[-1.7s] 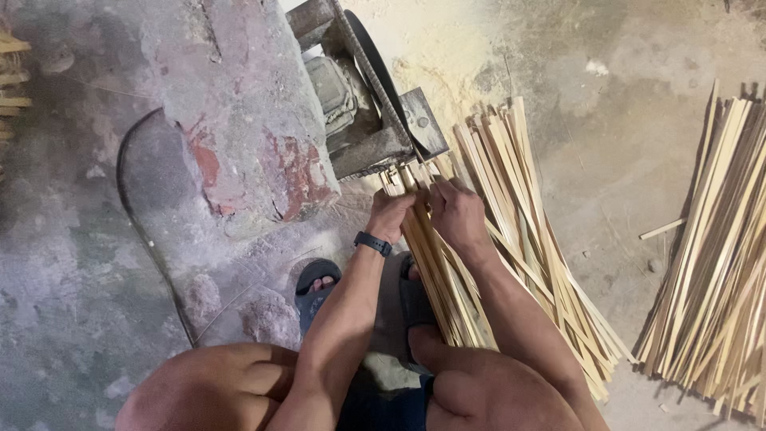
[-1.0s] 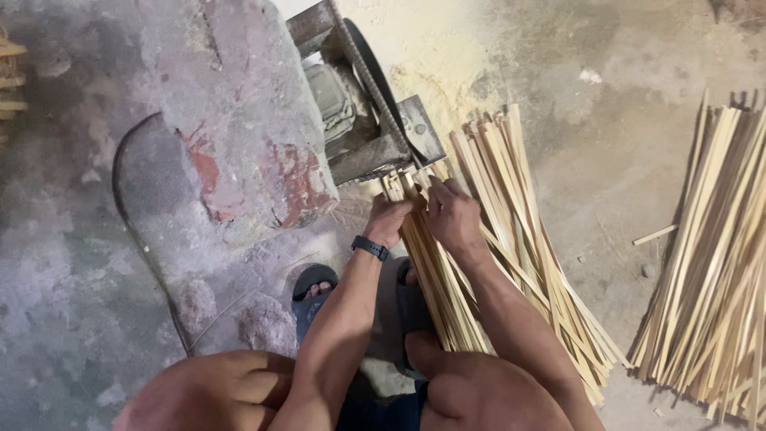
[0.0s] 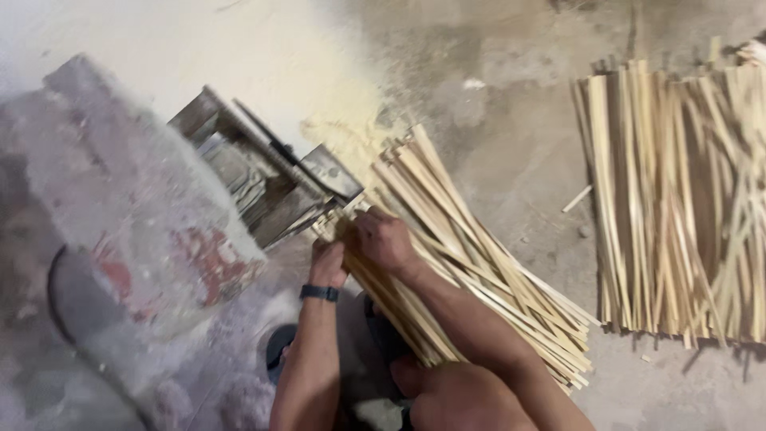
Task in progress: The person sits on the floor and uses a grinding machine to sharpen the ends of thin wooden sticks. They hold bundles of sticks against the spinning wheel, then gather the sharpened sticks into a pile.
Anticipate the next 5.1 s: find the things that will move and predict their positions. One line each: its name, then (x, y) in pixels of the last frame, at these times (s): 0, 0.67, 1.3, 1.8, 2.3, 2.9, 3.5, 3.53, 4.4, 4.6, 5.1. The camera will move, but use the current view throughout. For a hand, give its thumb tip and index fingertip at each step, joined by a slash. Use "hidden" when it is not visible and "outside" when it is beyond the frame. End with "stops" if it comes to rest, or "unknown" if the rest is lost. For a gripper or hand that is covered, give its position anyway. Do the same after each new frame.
left hand: (345, 239)/(348, 232) (357, 237)/(356, 235) (361, 235)/(357, 232) (355, 236)/(352, 233) (350, 237)/(352, 236) (353, 232)/(355, 228) (363, 236)/(360, 233) (362, 235)/(359, 232) (357, 229)/(349, 234) (358, 231)/(357, 229) (352, 234)/(351, 236)
right hand: (360, 225)/(355, 219) (384, 235)/(378, 233) (383, 271)/(380, 247) (400, 256)/(387, 240) (362, 223)/(355, 208) (375, 232)/(368, 219) (379, 266)/(379, 260) (381, 263)/(380, 257) (370, 228)/(367, 222) (380, 261)/(382, 248) (358, 222)/(358, 219)

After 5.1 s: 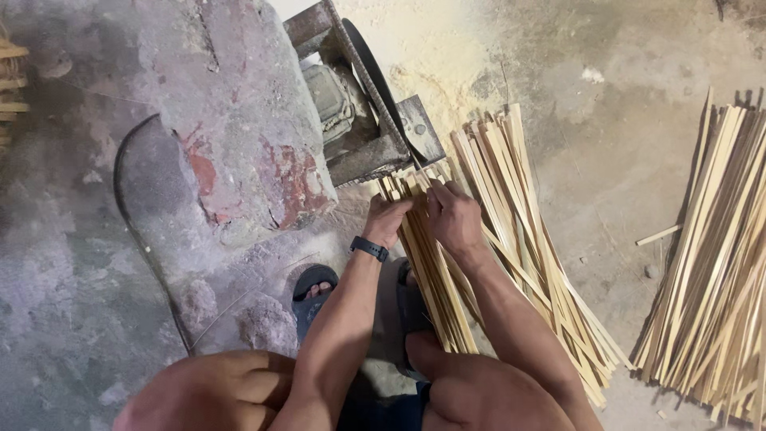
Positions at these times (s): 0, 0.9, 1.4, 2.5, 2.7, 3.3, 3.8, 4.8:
left hand: (413, 199)/(410, 201) (413, 195)/(413, 195) (423, 196)/(423, 192) (416, 202)/(414, 197) (421, 201)/(421, 200) (416, 199)/(412, 203) (426, 196)/(423, 191) (419, 198)/(416, 201)
right hand: (432, 191)/(431, 187) (432, 196)/(429, 174) (456, 216)/(453, 208) (436, 194)/(433, 185) (457, 212)/(452, 205) (443, 197)/(435, 196) (449, 237)/(454, 217) (450, 225)/(450, 214)

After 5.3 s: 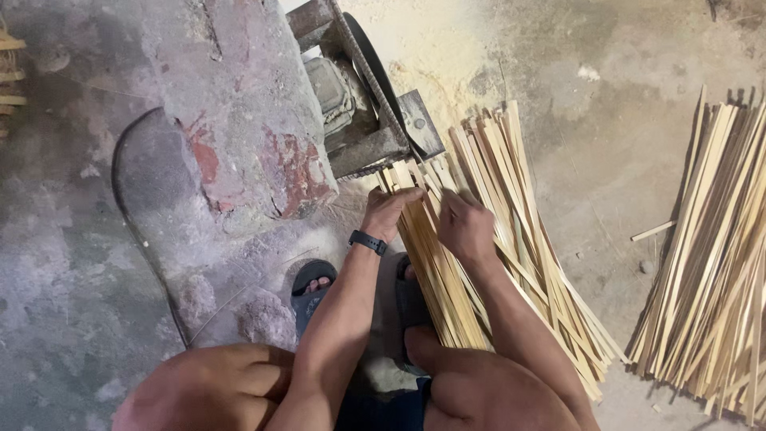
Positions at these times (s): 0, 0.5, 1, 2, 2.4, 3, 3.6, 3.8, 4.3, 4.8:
left hand: (417, 194)/(415, 193) (413, 191)/(415, 192) (421, 190)/(420, 194) (417, 196)/(415, 194) (414, 205)/(417, 192) (421, 200)/(419, 200) (411, 190)/(414, 186) (417, 192)/(417, 188) (404, 203)/(410, 197) (425, 197)/(412, 196)
right hand: (447, 199)/(440, 191) (434, 190)/(432, 175) (439, 224)/(438, 214) (443, 199)/(438, 189) (456, 211)/(452, 201) (451, 235)/(450, 224) (427, 178)/(425, 172) (457, 218)/(460, 201) (429, 181)/(426, 170) (438, 234)/(438, 224)

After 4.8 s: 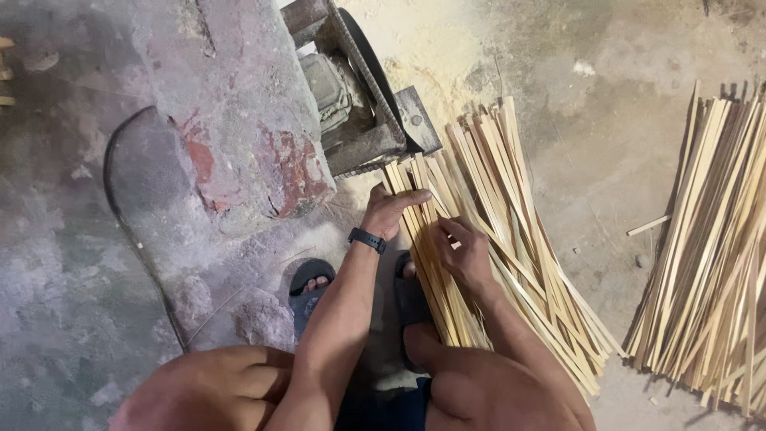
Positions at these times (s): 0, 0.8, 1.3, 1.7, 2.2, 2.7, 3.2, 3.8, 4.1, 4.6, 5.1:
left hand: (424, 194)/(411, 193) (407, 186)/(411, 182) (422, 185)/(420, 183) (414, 192)/(412, 191) (416, 191)/(413, 190) (423, 187)/(423, 186) (413, 193)/(414, 187) (417, 188)/(418, 186) (412, 189)/(416, 182) (422, 186)/(422, 181) (419, 190)/(416, 184)
right hand: (438, 231)/(438, 221) (429, 181)/(427, 166) (448, 205)/(445, 194) (436, 187)/(433, 176) (439, 197)/(438, 183) (437, 230)/(445, 210) (433, 186)/(428, 175) (457, 220)/(452, 206) (443, 195)/(440, 187) (450, 219)/(456, 203) (431, 183)/(427, 167)

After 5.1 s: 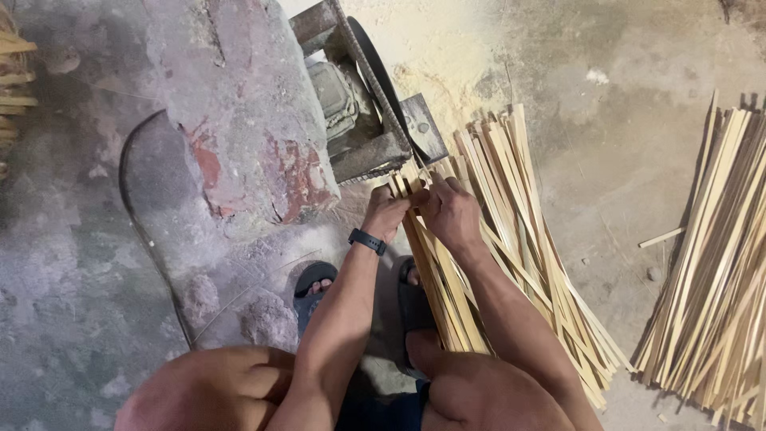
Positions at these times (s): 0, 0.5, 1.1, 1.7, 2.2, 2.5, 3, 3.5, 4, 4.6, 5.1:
right hand: (435, 191)/(432, 175) (450, 236)/(449, 231) (442, 193)/(440, 182) (455, 229)/(454, 216) (438, 196)/(436, 180) (444, 242)/(446, 225) (450, 206)/(446, 199) (434, 185)/(432, 184) (451, 215)/(450, 205) (440, 233)/(449, 215) (440, 196)/(437, 180)

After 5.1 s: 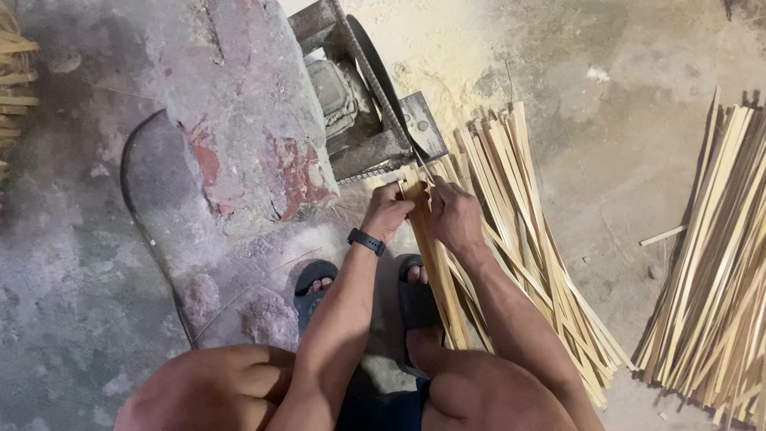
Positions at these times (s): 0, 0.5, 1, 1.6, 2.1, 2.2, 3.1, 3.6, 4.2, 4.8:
left hand: (415, 201)/(415, 193) (424, 193)/(423, 190) (415, 190)/(419, 184) (423, 190)/(422, 181) (428, 192)/(426, 180) (428, 191)/(427, 182) (429, 201)/(433, 184) (423, 196)/(421, 193) (420, 191)/(418, 188) (422, 188)/(424, 183)
right hand: (438, 193)/(435, 177) (454, 225)/(450, 212) (426, 188)/(428, 180) (444, 200)/(443, 195) (456, 229)/(463, 214) (452, 219)/(449, 213) (446, 209)/(447, 198) (454, 226)/(460, 207) (450, 210)/(449, 204) (457, 230)/(463, 211)

